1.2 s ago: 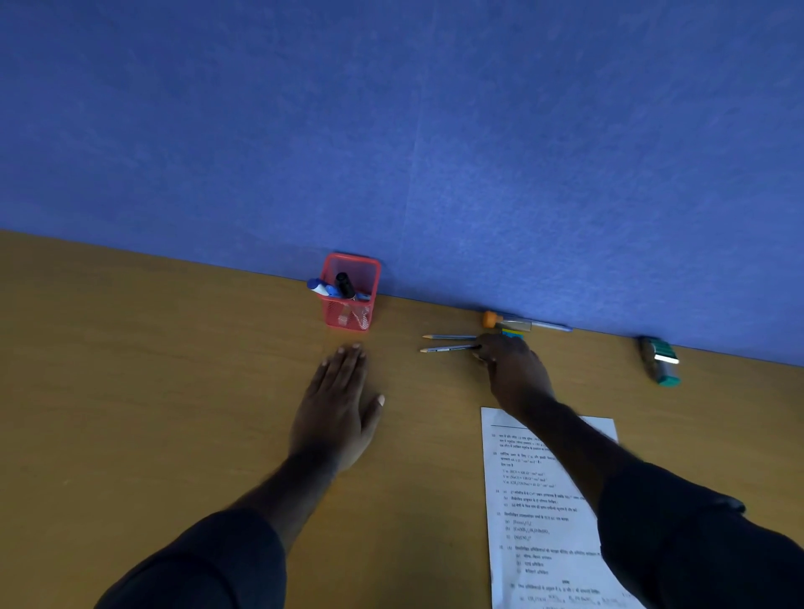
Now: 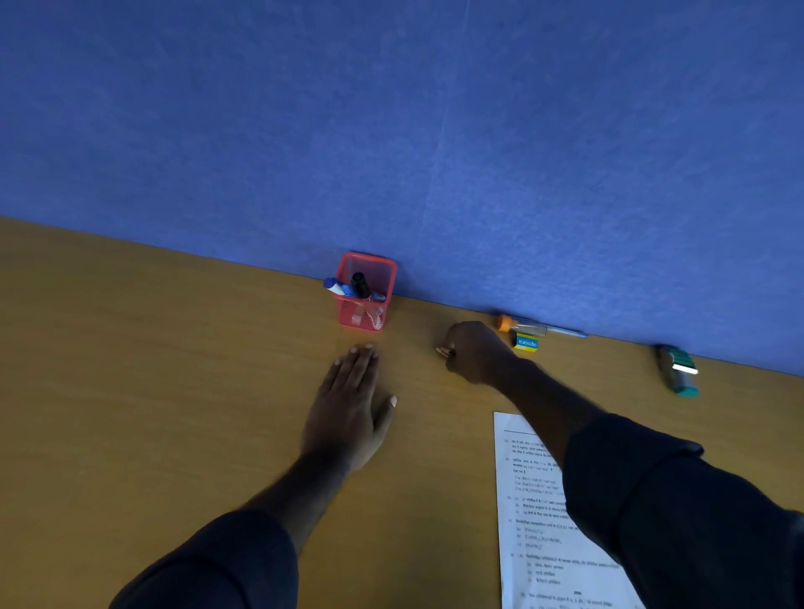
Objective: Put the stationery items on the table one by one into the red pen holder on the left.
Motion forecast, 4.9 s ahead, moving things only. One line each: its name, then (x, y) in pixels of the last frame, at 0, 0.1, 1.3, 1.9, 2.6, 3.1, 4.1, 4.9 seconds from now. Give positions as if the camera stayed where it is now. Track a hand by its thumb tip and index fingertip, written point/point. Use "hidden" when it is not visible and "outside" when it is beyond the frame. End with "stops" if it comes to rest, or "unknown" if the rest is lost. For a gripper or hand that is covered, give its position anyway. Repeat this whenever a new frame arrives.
pair of pencils: (445, 352) (444, 352) (379, 280) (381, 296) (381, 296) (381, 296) hidden hidden
clear tube with orange cap: (518, 325) (518, 325) (518, 325) (518, 325) (500, 331) (464, 331) (385, 227) (372, 260)
small green and blue eraser: (525, 342) (525, 342) (525, 342) (525, 342) (515, 348) (471, 353) hidden hidden
right hand: (449, 360)/(451, 342) (453, 356)/(451, 342) (382, 269)/(380, 263) (423, 272)/(427, 269) (519, 360)/(509, 323) (457, 364)/(472, 337) (371, 238)/(389, 251) (370, 273)/(375, 235)

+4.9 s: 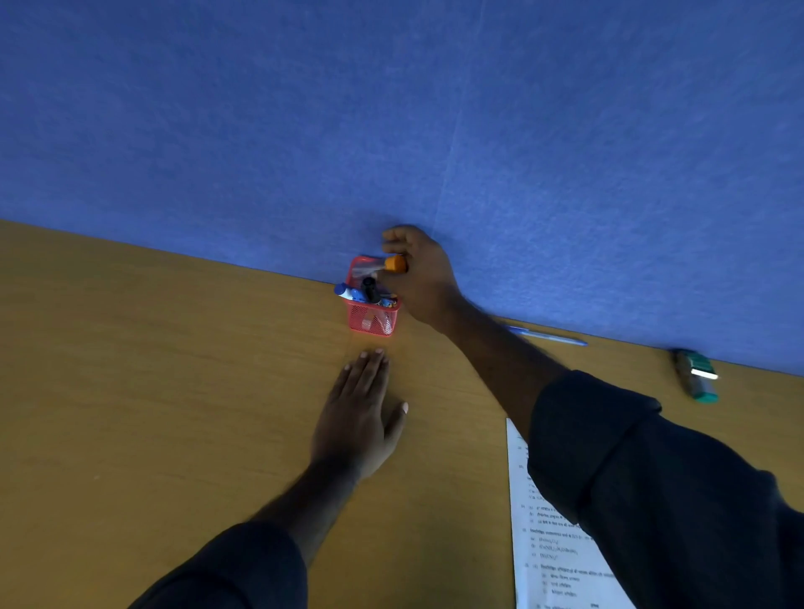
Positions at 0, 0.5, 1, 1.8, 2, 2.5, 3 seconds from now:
clear tube with orange cap: (383, 265) (389, 262) (390, 284) stops
blue ballpoint pen: (548, 335) (548, 335) (548, 335) (501, 331) (481, 284) (400, 275) (387, 295)
right hand: (380, 278)/(386, 239) (379, 270)/(390, 246) (445, 281)/(435, 268) (502, 334)/(495, 328) (477, 272)/(481, 240) (408, 263)/(405, 247) (403, 293)/(401, 273)

